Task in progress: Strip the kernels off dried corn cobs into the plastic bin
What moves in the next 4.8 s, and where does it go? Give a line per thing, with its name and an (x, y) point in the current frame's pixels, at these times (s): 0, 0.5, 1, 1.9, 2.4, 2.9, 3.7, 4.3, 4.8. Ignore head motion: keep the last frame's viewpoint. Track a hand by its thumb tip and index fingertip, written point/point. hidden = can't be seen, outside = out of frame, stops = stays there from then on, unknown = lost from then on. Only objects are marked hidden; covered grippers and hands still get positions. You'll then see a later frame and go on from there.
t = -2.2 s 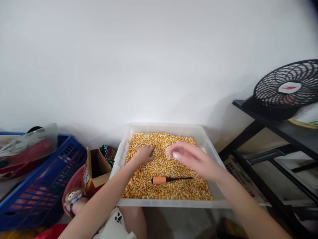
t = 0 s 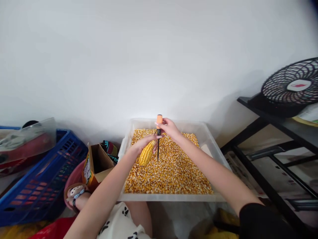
yellow dried corn cob: (146, 153) (143, 140) (143, 142) (137, 140) (137, 140) (139, 142) (137, 140) stops
orange-handled screwdriver: (159, 134) (135, 123) (135, 127) (131, 127) (130, 128) (133, 129) (130, 127) stops
left hand: (160, 136)/(161, 143) (141, 122)/(144, 127) (141, 125)/(143, 130) (136, 125)/(137, 128) (135, 125)/(137, 129) (137, 125)/(138, 129) (134, 124)/(135, 128) stops
right hand: (156, 123)/(158, 122) (156, 186)/(146, 179) (153, 158)/(149, 152) (162, 142)/(160, 136) (130, 173)/(129, 160) (178, 169)/(173, 161) (142, 146)/(140, 137) (177, 147)/(177, 139) unknown

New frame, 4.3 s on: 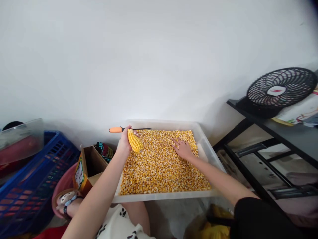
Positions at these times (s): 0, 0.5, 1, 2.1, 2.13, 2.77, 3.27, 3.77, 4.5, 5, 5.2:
yellow dried corn cob: (135, 141) (134, 141) (135, 141) (139, 151) (138, 154) (149, 148) (154, 132) (151, 136) (153, 144) (151, 143) (151, 146)
orange-handled screwdriver: (127, 129) (125, 130) (126, 130) (141, 135) (144, 138) (162, 144) (176, 149) stops
small green pick tool: hidden hidden hidden hidden hidden hidden (145, 128) (149, 136) (158, 135) (169, 130) (161, 137)
left hand: (131, 126)/(132, 130) (131, 126)/(131, 130) (131, 126)/(132, 130) (148, 136)/(149, 138) (150, 139)/(151, 140) (148, 130)/(150, 135) (142, 126)/(148, 125) (145, 125)/(151, 123) (152, 131)/(158, 132) (152, 132)/(156, 135) unknown

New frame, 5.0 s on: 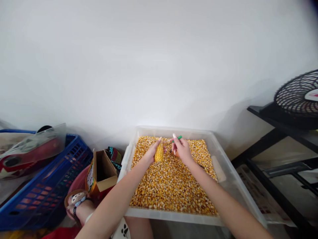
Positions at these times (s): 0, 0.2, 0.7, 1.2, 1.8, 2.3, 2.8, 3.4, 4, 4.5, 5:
yellow dried corn cob: (159, 151) (158, 154) (156, 159) (163, 166) (162, 165) (157, 157) (156, 160) (156, 162) (156, 164) stops
small green pick tool: (177, 138) (169, 145) (167, 153) (174, 154) (178, 150) (173, 156) (170, 158) (169, 160) (168, 163) stops
right hand: (174, 137)/(170, 142) (165, 145)/(164, 148) (161, 155)/(163, 157) (169, 157)/(173, 161) (172, 150)/(172, 154) (168, 156)/(167, 161) (166, 158)/(164, 160) (163, 164)/(165, 166) stops

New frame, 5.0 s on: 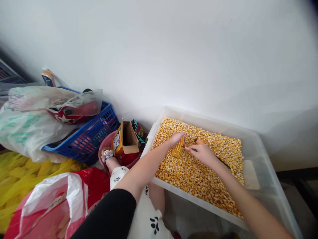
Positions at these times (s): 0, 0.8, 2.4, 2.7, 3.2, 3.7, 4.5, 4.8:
small green pick tool: (193, 149) (192, 149) hidden hidden hidden hidden hidden (200, 146)
left hand: (186, 133)/(186, 140) (186, 132)/(186, 138) (185, 135)/(186, 139) (185, 135)/(187, 140) (185, 135)/(187, 141) (185, 135)/(187, 141) (197, 133)/(193, 143) (196, 131)/(191, 144)
right hand: (189, 148)/(188, 151) (189, 147)/(189, 151) (187, 149)/(187, 151) (187, 149)/(188, 152) (188, 152)/(186, 151) (186, 148)/(188, 150) (191, 151)/(192, 154) (195, 148)/(194, 150)

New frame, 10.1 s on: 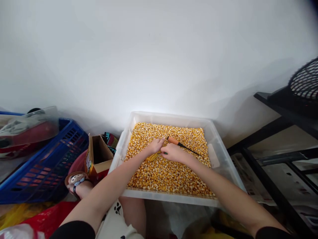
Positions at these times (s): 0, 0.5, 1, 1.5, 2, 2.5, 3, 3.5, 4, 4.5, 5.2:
left hand: (166, 138)/(161, 148) (167, 141)/(166, 149) (161, 134)/(163, 146) (161, 135)/(163, 146) (159, 137)/(161, 144) unknown

